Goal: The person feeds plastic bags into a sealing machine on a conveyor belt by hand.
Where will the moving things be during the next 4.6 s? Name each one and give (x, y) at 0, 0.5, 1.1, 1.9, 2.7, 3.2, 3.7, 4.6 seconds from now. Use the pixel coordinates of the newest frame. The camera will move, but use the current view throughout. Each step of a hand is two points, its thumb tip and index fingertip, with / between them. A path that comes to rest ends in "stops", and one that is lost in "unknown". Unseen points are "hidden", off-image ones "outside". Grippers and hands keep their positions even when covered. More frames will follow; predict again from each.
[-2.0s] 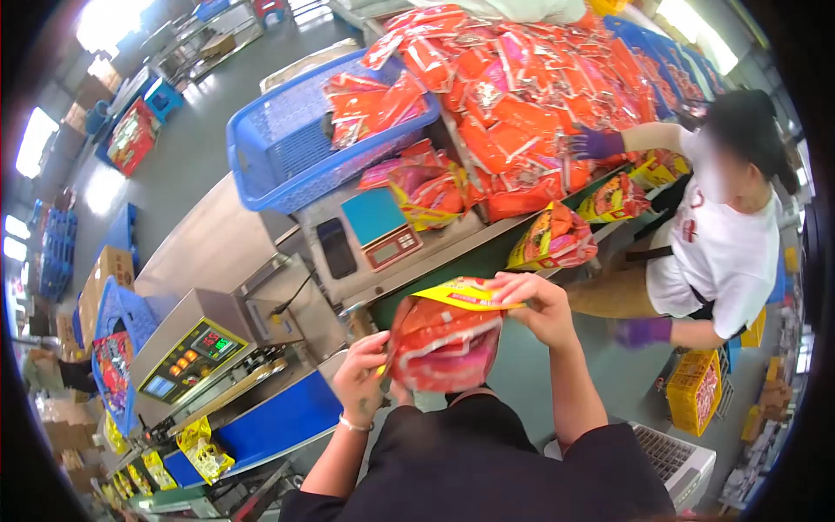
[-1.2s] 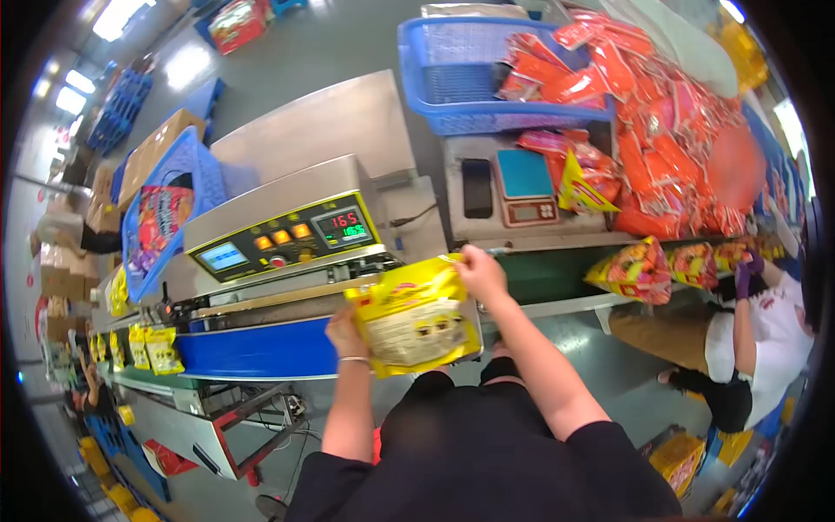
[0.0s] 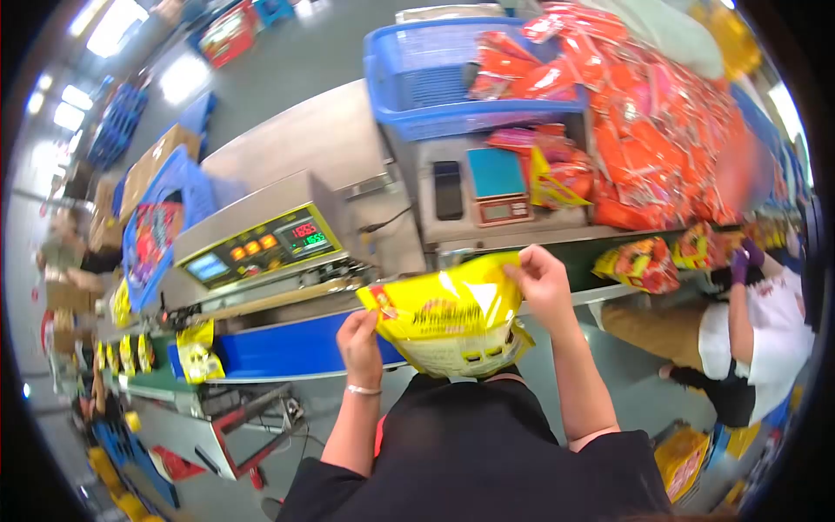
yellow noodle bag: (450, 317) (379, 318) (149, 352) (149, 352) (149, 352) (149, 352) (149, 352) hidden
yellow noodle bag: (639, 265) (639, 265) (639, 265) (598, 281) (398, 314) (330, 327) (157, 351) (157, 351)
yellow noodle bag: (697, 248) (697, 248) (697, 248) (697, 248) (697, 248) (697, 248) (584, 279) (348, 311)
left hand: (375, 315)/(376, 313) (323, 305)/(323, 302) (538, 299)/(535, 276) (519, 289)/(522, 282) (371, 293)/(369, 292) (277, 322)/(276, 319) (523, 301)/(524, 291) (320, 307)/(319, 301)
right hand: (507, 268)/(512, 270) (414, 267)/(424, 264) (659, 283)/(658, 264) (591, 291)/(587, 279) (467, 250)/(471, 252) (386, 267)/(383, 257) (604, 288)/(602, 279) (407, 263)/(413, 260)

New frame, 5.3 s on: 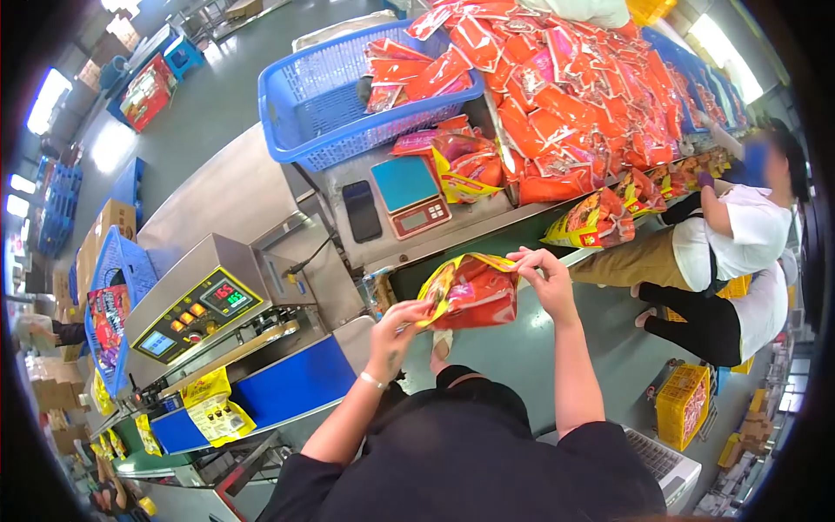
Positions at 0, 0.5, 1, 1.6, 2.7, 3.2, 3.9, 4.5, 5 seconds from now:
yellow noodle bag: (470, 292) (357, 333) (287, 374) (126, 434) (126, 434) (126, 434) (126, 434) hidden hidden
yellow noodle bag: (592, 222) (592, 222) (592, 222) (501, 265) (297, 364) (138, 429) stops
yellow noodle bag: (641, 194) (641, 194) (641, 194) (641, 194) (641, 194) (641, 194) (333, 343) (120, 473) (120, 473)
yellow noodle bag: hidden hidden hidden (617, 204) (617, 204) (617, 204) (617, 204) (617, 204) (464, 317)
left hand: (424, 324)/(426, 318) (301, 332)/(303, 332) (242, 373)/(243, 368) (480, 289)/(483, 279) (269, 358)/(273, 355) (444, 293)/(431, 265) (300, 338)/(302, 337) (270, 345)/(267, 341) (399, 349)/(400, 347)
right hand: (515, 274)/(520, 275) (377, 259)/(388, 262) (309, 312)/(312, 305) (555, 271)/(553, 266) (336, 299)/(344, 291) (558, 251)/(552, 238) (383, 267)/(390, 268) (446, 251)/(442, 239) (524, 283)/(526, 278)

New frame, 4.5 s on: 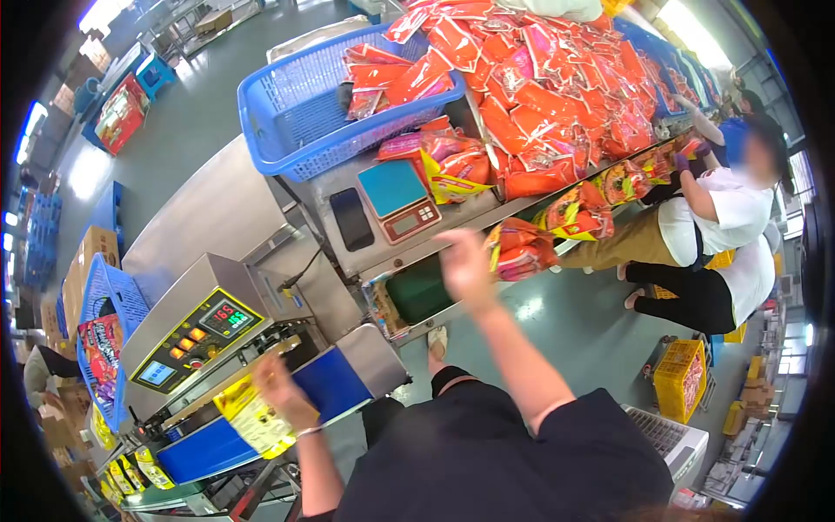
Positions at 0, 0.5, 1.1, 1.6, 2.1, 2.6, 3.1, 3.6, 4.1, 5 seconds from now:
yellow noodle bag: (521, 251) (480, 315) (321, 374) (229, 430) (144, 474) (144, 474) (144, 474) (144, 474) (144, 474) hidden
yellow noodle bag: (575, 214) (575, 214) (575, 214) (558, 283) (374, 390) (267, 423) (290, 386) (139, 477) stops
yellow noodle bag: (622, 184) (622, 184) (622, 184) (622, 184) (622, 184) (622, 184) (622, 184) (497, 266) (399, 347) (282, 398)
left hand: (278, 364)/(273, 359) (414, 353)/(414, 351) (270, 379)/(270, 373) (477, 297)/(466, 277) (336, 372)/(335, 367) (287, 385)/(288, 382) (268, 377)/(267, 383) (439, 317)/(421, 294) (359, 360)/(362, 358) (227, 399)/(227, 397)
right hand: (448, 252)/(444, 240) (529, 275)/(531, 271) (333, 310)/(335, 304) (558, 257)/(550, 235) (422, 314)/(415, 305) (367, 298)/(378, 300) (332, 312)/(336, 301) (547, 238)/(531, 225) (448, 295)/(453, 294) (322, 318)/(313, 305)

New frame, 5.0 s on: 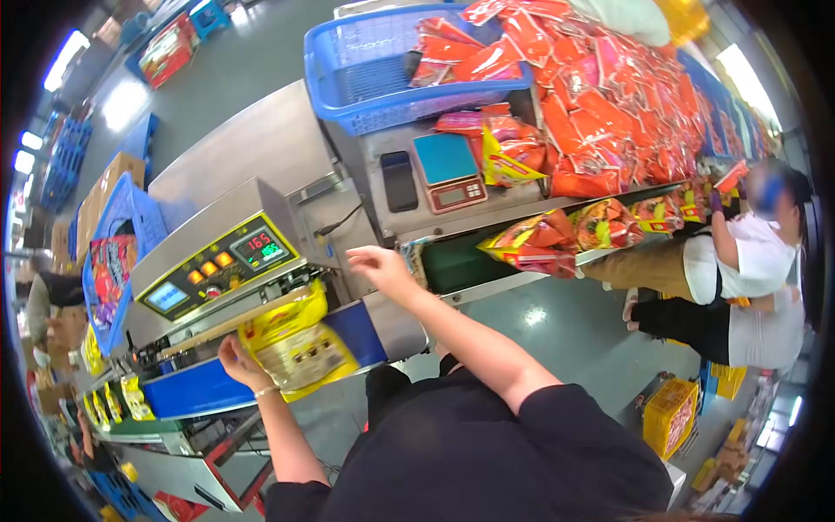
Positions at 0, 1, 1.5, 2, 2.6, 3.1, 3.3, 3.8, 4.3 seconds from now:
yellow noodle bag: (298, 343) (148, 404) (148, 404) (148, 404) (148, 404) hidden hidden hidden hidden
yellow noodle bag: (532, 244) (385, 309) (299, 339) (143, 403) (143, 403) (143, 403) (143, 403) (143, 403) hidden
yellow noodle bag: (604, 226) (604, 226) (604, 226) (532, 260) (361, 317) (301, 341) (116, 406) stops
yellow noodle bag: (656, 215) (656, 215) (656, 215) (656, 215) (656, 215) (656, 215) (656, 215) (495, 289) (343, 319)
left hand: (236, 337)/(235, 334) (333, 301)/(333, 298) (253, 332)/(249, 330) (471, 291)/(468, 285) (331, 298)/(331, 297) (231, 341)/(229, 340) (432, 285)/(418, 265) (398, 310)/(402, 310) (296, 317)/(296, 314)
right hand: (360, 267)/(353, 253) (431, 235)/(440, 237) (380, 251)/(374, 242) (553, 259)/(556, 255) (424, 240)/(436, 242) (362, 269)/(356, 260) (587, 244)/(582, 220) (526, 244)/(526, 240) (382, 252)/(387, 249)

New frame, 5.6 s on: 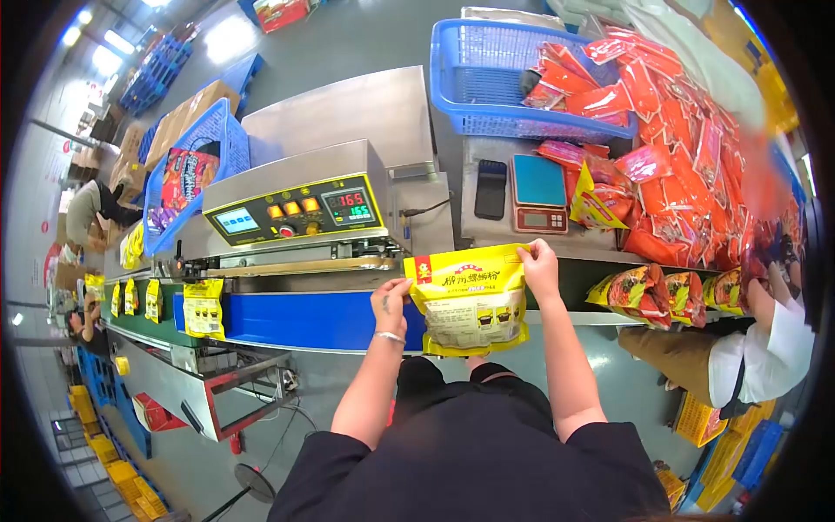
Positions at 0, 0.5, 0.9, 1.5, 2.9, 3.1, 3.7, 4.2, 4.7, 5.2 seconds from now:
yellow noodle bag: (470, 300) (373, 301) (152, 297) (152, 297) (152, 297) (152, 297) hidden hidden hidden hidden
yellow noodle bag: (633, 295) (633, 295) (633, 295) (633, 295) (385, 301) (361, 302) (178, 298) stops
yellow noodle bag: (685, 298) (685, 298) (685, 298) (685, 298) (685, 298) (685, 298) (559, 293) (421, 296) (179, 300) (179, 300)
yellow noodle bag: (727, 291) (727, 291) (727, 291) (727, 291) (727, 291) (727, 291) (727, 291) (727, 291) (727, 291) (575, 288)
left hand: (409, 280)/(407, 279) (321, 280)/(325, 280) (560, 311)/(556, 289) (578, 320)/(590, 308) (359, 282)/(358, 283) (315, 287)/(315, 286) (482, 321)/(485, 317) (391, 273)/(392, 274) (323, 276)/(320, 275) (509, 299)/(507, 298)
right hand: (518, 249)/(525, 253) (420, 253)/(423, 247) (655, 308)/(651, 292) (617, 292)/(616, 290) (459, 250)/(468, 252) (414, 261)/(414, 256) (596, 297)/(601, 295) (501, 248)/(510, 251) (500, 247)/(490, 233) (585, 289)/(586, 275)

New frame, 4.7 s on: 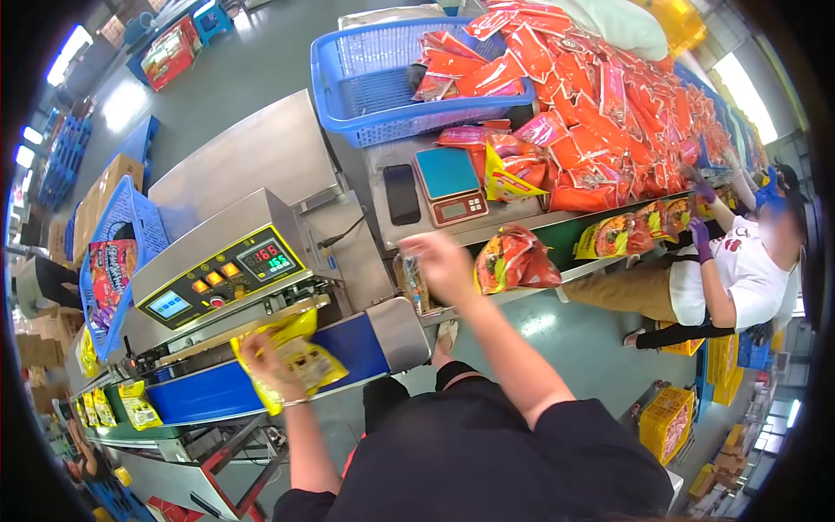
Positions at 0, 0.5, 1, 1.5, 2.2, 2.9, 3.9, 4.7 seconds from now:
yellow noodle bag: (515, 261) (502, 280) (383, 326) (315, 343) (129, 420) (129, 420) (129, 420) hidden
yellow noodle bag: (609, 238) (609, 238) (609, 238) (609, 238) (574, 269) (328, 341) (155, 418) (155, 418)
yellow noodle bag: hidden (635, 229) (635, 229) (635, 229) (635, 229) (635, 229) (417, 321) (271, 368)
left hand: (265, 336)/(262, 335) (447, 303)/(445, 303) (332, 315)/(332, 314) (255, 343)/(257, 342) (467, 312)/(467, 307) (274, 337)/(277, 340) (344, 319)/(345, 318) (309, 318)/(304, 315)
right hand: (423, 254)/(409, 244) (521, 268)/(517, 256) (428, 252)/(435, 253) (351, 285)/(354, 278) (576, 257)/(580, 256) (361, 274)/(367, 270) (462, 245)/(469, 247) (491, 245)/(486, 230)

